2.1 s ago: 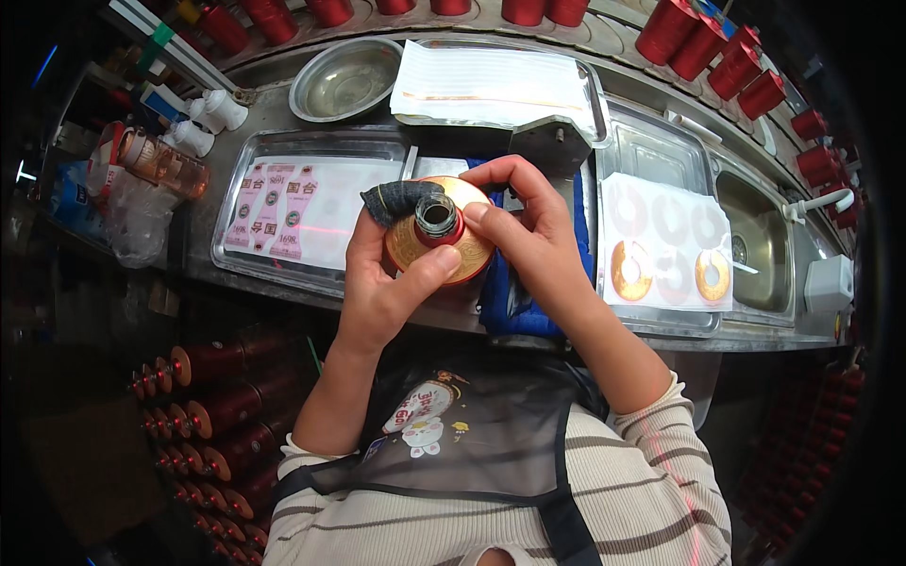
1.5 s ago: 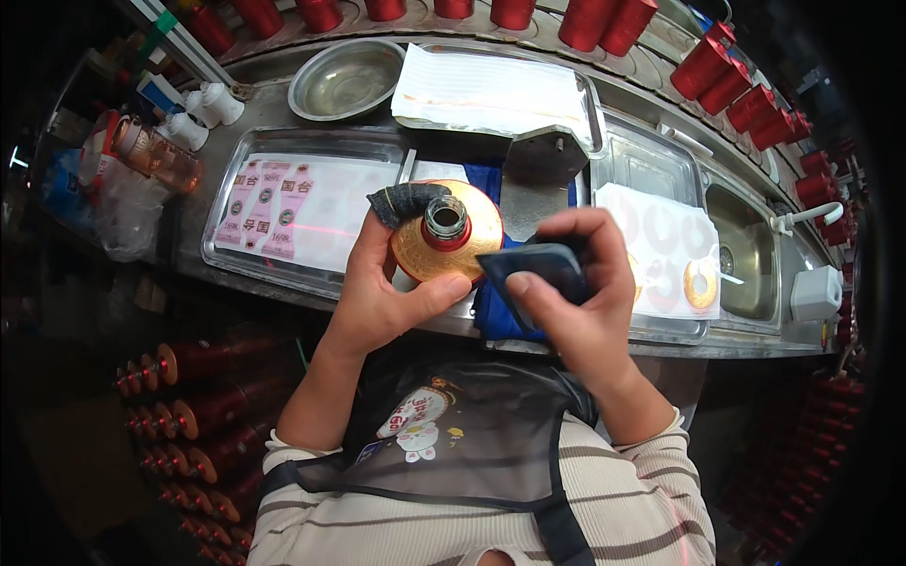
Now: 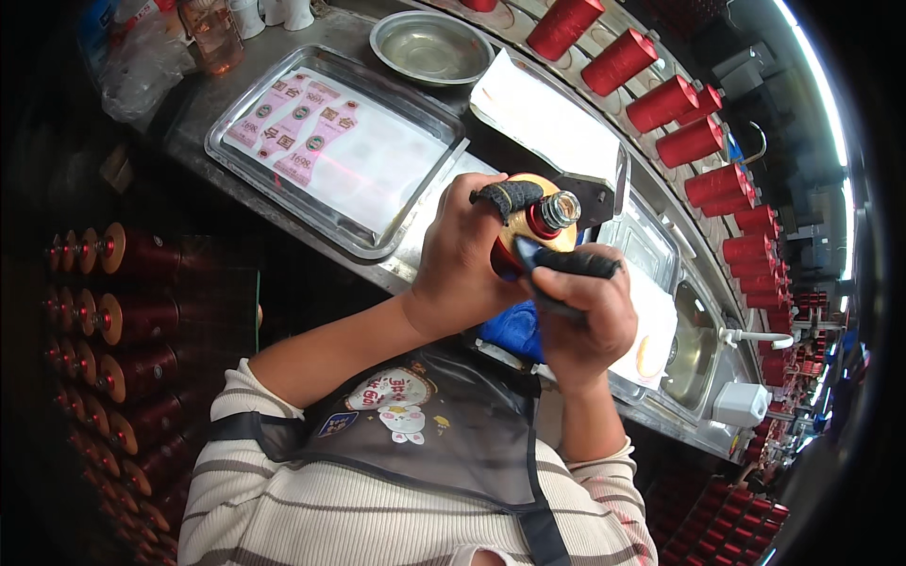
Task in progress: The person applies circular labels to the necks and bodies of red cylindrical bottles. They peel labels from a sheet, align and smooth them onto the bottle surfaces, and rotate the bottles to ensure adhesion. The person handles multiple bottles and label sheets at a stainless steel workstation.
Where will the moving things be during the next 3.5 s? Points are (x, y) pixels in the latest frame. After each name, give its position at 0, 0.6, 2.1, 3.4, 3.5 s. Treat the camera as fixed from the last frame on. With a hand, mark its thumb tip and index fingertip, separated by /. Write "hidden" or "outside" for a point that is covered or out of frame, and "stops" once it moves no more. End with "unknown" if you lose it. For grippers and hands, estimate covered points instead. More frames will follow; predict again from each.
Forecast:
red bottle with gold top: (529, 231) (522, 225) (514, 228) (554, 227) (552, 221)
dark blue scraper: (539, 269) (586, 265) (551, 283) (644, 204) (638, 198)
left hand: (536, 269)/(526, 193) (512, 288)/(517, 181) (518, 300)/(514, 214) (536, 275)/(542, 184) (534, 278)/(545, 186)
right hand: (538, 286)/(543, 268) (559, 269)/(587, 257) (529, 281)/(550, 275) (640, 190)/(636, 180) (645, 181)/(642, 169)

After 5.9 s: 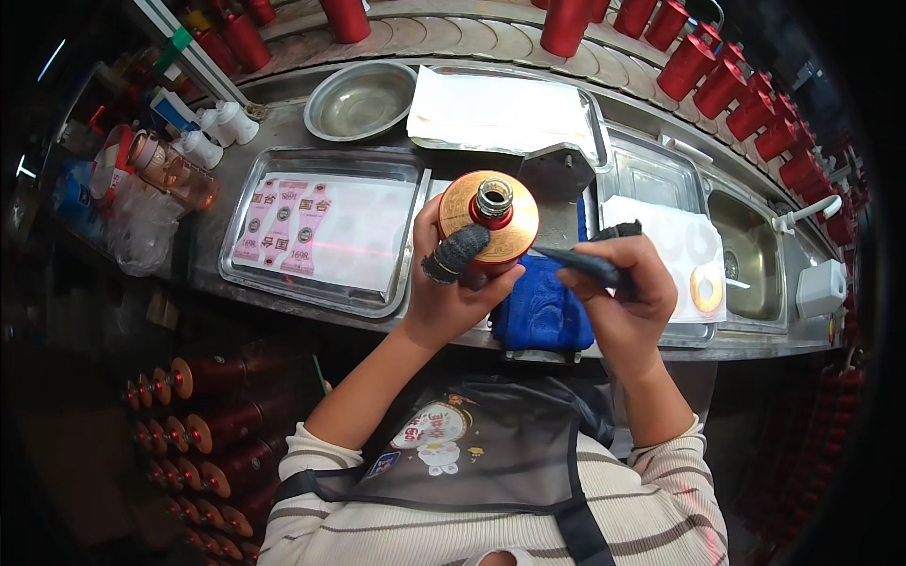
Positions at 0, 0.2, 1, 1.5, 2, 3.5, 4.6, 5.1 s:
red bottle with gold top: (487, 226) (486, 227) (558, 284) (557, 262) (597, 283) (573, 261) (572, 261) (537, 238)
dark blue scraper: (580, 263) (587, 260) (590, 365) (618, 362) (643, 360) hidden (652, 515) (652, 517)
sheet of orange ring labels: hidden hidden hidden hidden (692, 544) (637, 556) (650, 537) (650, 537)
left hand: (517, 270)/(478, 197) (517, 273)/(476, 200) (591, 241)/(539, 215) (589, 227)/(527, 199) (530, 190)/(499, 187) (483, 162)/(481, 160) (474, 159)/(471, 165) (442, 144)/(441, 148)
right hand: (561, 277)/(580, 253) (579, 254)/(594, 224) (559, 365)/(599, 295) (565, 345)/(592, 272) (633, 361)/(656, 337) (632, 519)/(636, 520) (669, 508)/(668, 519) (672, 522)/(668, 525)

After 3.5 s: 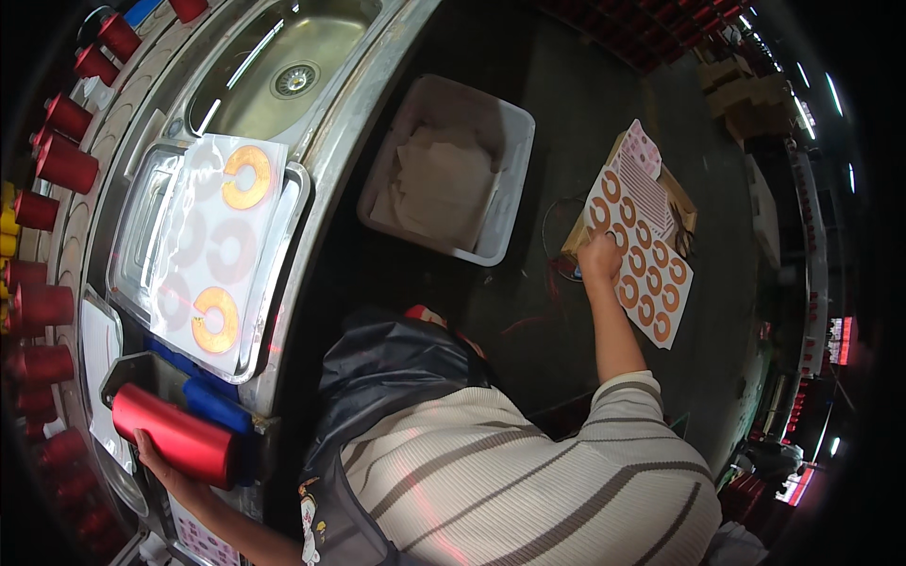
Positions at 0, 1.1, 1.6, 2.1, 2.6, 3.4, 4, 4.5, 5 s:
dark blue scraper: hidden (600, 202) (605, 199) (639, 191) (660, 164) (574, 214) (378, 324) (384, 322) (385, 319)
sheet of orange ring labels: (638, 258) (611, 252) stops
stack of pink label sheets: (641, 147) (641, 147) (638, 152) (650, 164) (652, 142) (144, 387) (198, 399) (216, 397) (221, 398)
left hand: (136, 441)/(140, 419) (135, 450)/(145, 428) (132, 459)/(139, 439) (133, 447)/(143, 423) (127, 470)/(125, 448) (209, 376)/(176, 340) (244, 442)/(212, 406) (233, 441)/(216, 384) (239, 462)/(251, 386)
right hand: (588, 245)/(593, 236) (601, 180)/(615, 182) (622, 177)/(623, 181) (661, 175)/(659, 175) (681, 146)/(680, 147) (368, 413)/(338, 418) (312, 309)/(299, 281) (321, 307)/(315, 291) (323, 305)/(322, 291)

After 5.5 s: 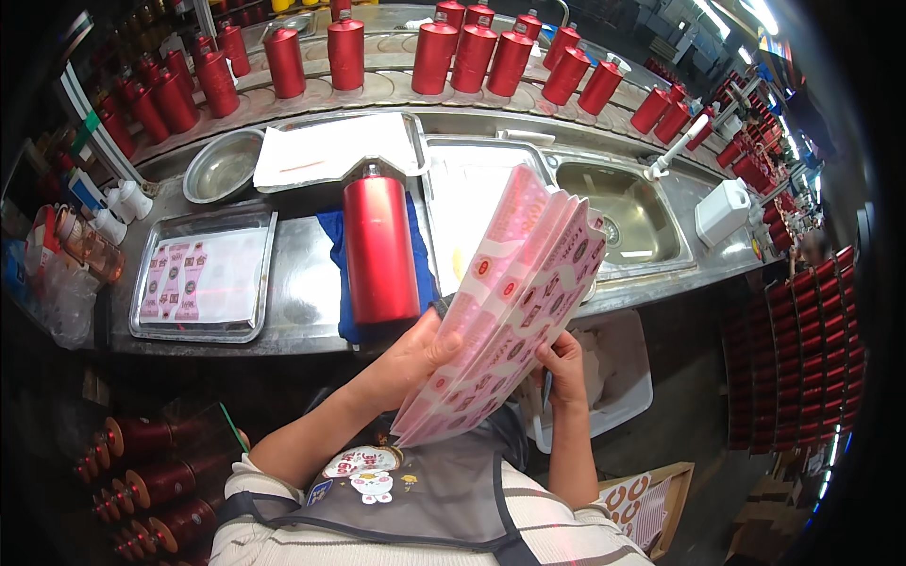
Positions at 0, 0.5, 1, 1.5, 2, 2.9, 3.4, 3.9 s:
stack of pink label sheets: (498, 300) (479, 294) (479, 291) (489, 290) (499, 293) (484, 296) (479, 296) (474, 301)
left hand: (459, 334)/(475, 309) (438, 332)/(440, 290) (441, 340)/(435, 283) (469, 357)/(459, 295) (488, 363)/(470, 310) (480, 359)/(461, 287) (487, 362)/(453, 309) (480, 361)/(454, 299)
right hand: (538, 346)/(533, 333) (536, 343)/(531, 332) (538, 339)/(531, 332) (541, 331)/(531, 323) stops

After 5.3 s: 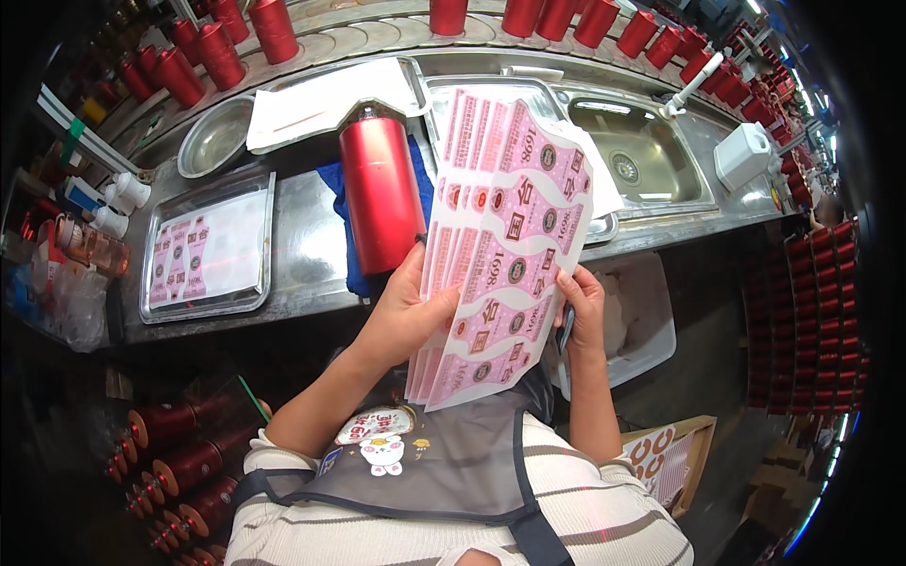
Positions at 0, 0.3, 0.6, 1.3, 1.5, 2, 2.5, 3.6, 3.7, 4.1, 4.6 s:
dark blue scraper: (566, 327) (579, 326) (577, 327) (575, 322) (606, 321) (654, 405) (620, 494) (702, 257) (704, 228) (682, 223) (651, 218)
stack of pink label sheets: (474, 243) (466, 240) (457, 250) (437, 238) (449, 217) (435, 221) (450, 244) (674, 170) (655, 172) (618, 155) (634, 150)
single pink label sheet: (521, 255) (533, 250) (524, 259) (513, 260) (557, 251) (664, 343) (637, 470) hidden hidden hidden hidden
left hand: (467, 282)/(462, 239) (453, 279)/(445, 228) (445, 279)/(442, 226) (437, 275)/(436, 238) (417, 254)/(418, 227) (370, 194)/(362, 171) (386, 202)/(381, 178) (320, 227)/(302, 181) (263, 229)/(250, 197) (196, 276)/(213, 247) (205, 284)/(201, 265)
right hand: (560, 274)/(550, 267) (579, 272)/(570, 268) (573, 275)/(566, 269) (570, 272)/(562, 263) (608, 269)/(599, 268) (677, 385)/(671, 378) (641, 492)/(631, 504) (697, 203)/(698, 196) (685, 197)/(687, 190) (653, 165)/(664, 161) (647, 180)/(652, 170)

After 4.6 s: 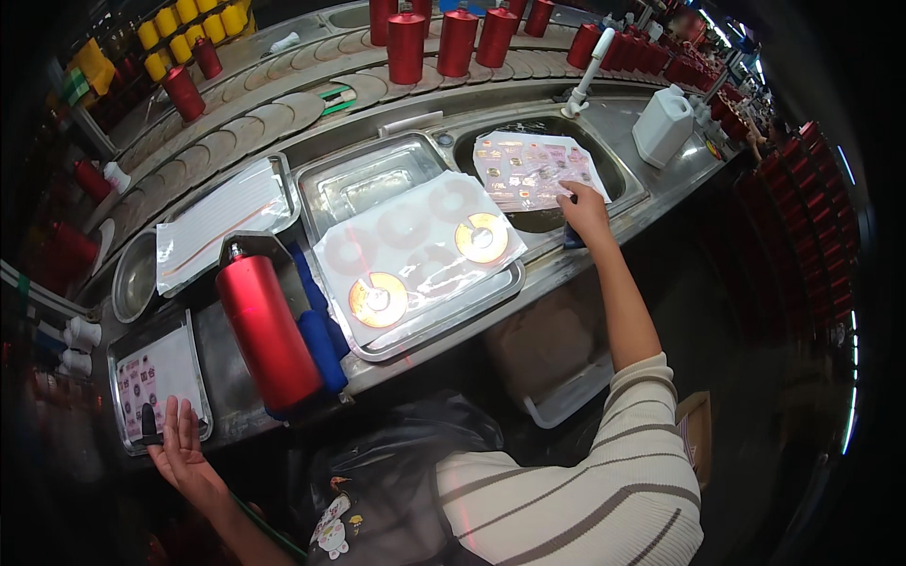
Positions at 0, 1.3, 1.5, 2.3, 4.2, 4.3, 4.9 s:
red bottle with gold top: (268, 334) (268, 334) (268, 334) (258, 328) (288, 332) (283, 332) (278, 331)
dark blue scraper: (572, 235) (533, 393) (498, 346) hidden hidden hidden hidden
pink bottle label: (151, 398) (151, 398) (151, 398) (151, 398) (173, 391) (174, 382) (169, 373)
left hand: (161, 430)/(154, 411) (156, 360)/(154, 350) (127, 259)/(125, 259) (271, 350)/(235, 314) (177, 356)/(163, 346) (174, 345)/(165, 341) (164, 386)/(144, 365)
right hand: (557, 197)/(561, 183) (484, 375)/(479, 364) (466, 314)/(458, 313) (326, 395)/(304, 322) (325, 367)/(330, 296) (320, 370)/(327, 294) (351, 383)/(307, 311)

